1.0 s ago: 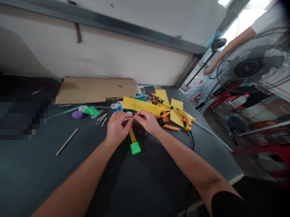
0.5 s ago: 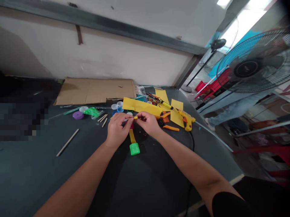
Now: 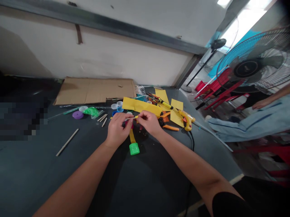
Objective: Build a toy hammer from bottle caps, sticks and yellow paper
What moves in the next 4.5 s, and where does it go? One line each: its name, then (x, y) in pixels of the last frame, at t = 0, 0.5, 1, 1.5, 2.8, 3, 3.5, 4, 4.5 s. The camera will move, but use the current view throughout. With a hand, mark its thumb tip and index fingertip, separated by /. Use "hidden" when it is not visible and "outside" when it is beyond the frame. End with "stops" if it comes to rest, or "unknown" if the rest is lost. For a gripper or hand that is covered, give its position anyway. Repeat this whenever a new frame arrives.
small yellow paper scrap: (137, 117) (136, 121) stops
right hand: (136, 118)/(139, 120) (135, 118)/(135, 117) (135, 117)/(135, 117) (136, 117)/(134, 117) (135, 116)/(134, 117) (134, 116)/(134, 117) (134, 116)/(137, 114) (135, 117)/(140, 111) (137, 121)/(137, 117)

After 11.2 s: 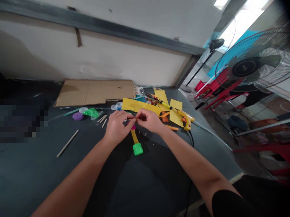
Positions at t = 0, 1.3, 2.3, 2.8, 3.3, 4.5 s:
toy hammer with yellow handle, green and pink caps: (135, 137) (133, 137) (133, 137) (133, 133) (129, 120) (125, 113)
left hand: (134, 119)/(134, 120) (133, 118)/(134, 120) (133, 119)/(134, 120) (129, 117)/(131, 117) (120, 110)/(117, 105) (127, 113)/(125, 116)
right hand: (136, 121)/(138, 120) (138, 121)/(135, 123) (135, 121)/(139, 115) (135, 120)/(137, 117) (130, 127)/(130, 123) (130, 124)/(132, 124)

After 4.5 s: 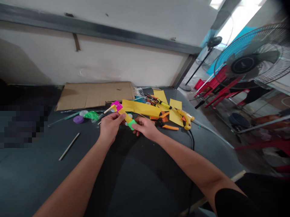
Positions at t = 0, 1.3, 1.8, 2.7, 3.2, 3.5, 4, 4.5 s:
right hand: (129, 126)/(132, 125) (130, 124)/(131, 125) (129, 123)/(130, 125) (131, 127)/(129, 122) (126, 132)/(131, 120) (126, 128)/(133, 124) stops

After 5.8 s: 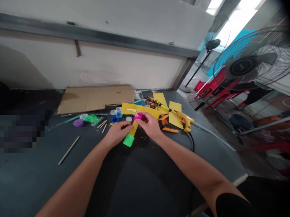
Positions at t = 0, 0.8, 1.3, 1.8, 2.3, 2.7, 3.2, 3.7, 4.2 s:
toy hammer with yellow handle, green and pink caps: (134, 128) (130, 133) (130, 129) (130, 126) (130, 121) (126, 118) (126, 116) (126, 116) (121, 118)
small yellow paper scrap: hidden hidden hidden (147, 127) (137, 133) stops
left hand: (134, 128)/(133, 131) (134, 127)/(134, 130) (131, 124)/(133, 129) (128, 124)/(131, 126) (123, 121)/(125, 119) (114, 111)/(117, 114) (133, 123)/(133, 124) (133, 123)/(132, 124) (132, 121)/(132, 123)

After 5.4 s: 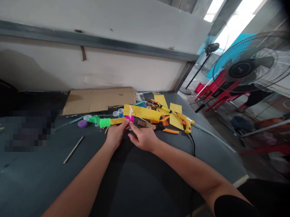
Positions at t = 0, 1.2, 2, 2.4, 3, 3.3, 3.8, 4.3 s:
toy hammer with yellow handle, green and pink caps: (118, 121) (118, 121) (118, 121) (118, 121) (117, 121) (117, 120) (119, 121) (127, 120)
left hand: (130, 120)/(128, 119) (130, 120)/(129, 120) (130, 120)/(129, 120) (129, 119)/(129, 120) (129, 119)/(129, 120) (129, 119)/(128, 119) (131, 120)/(130, 120) (135, 124)/(135, 126)
right hand: (129, 136)/(129, 123) (128, 137)/(130, 123) (130, 136)/(130, 124) (128, 138)/(129, 124) (123, 149)/(130, 125) (124, 146)/(130, 125) (133, 130)/(133, 124) (135, 126)/(136, 121)

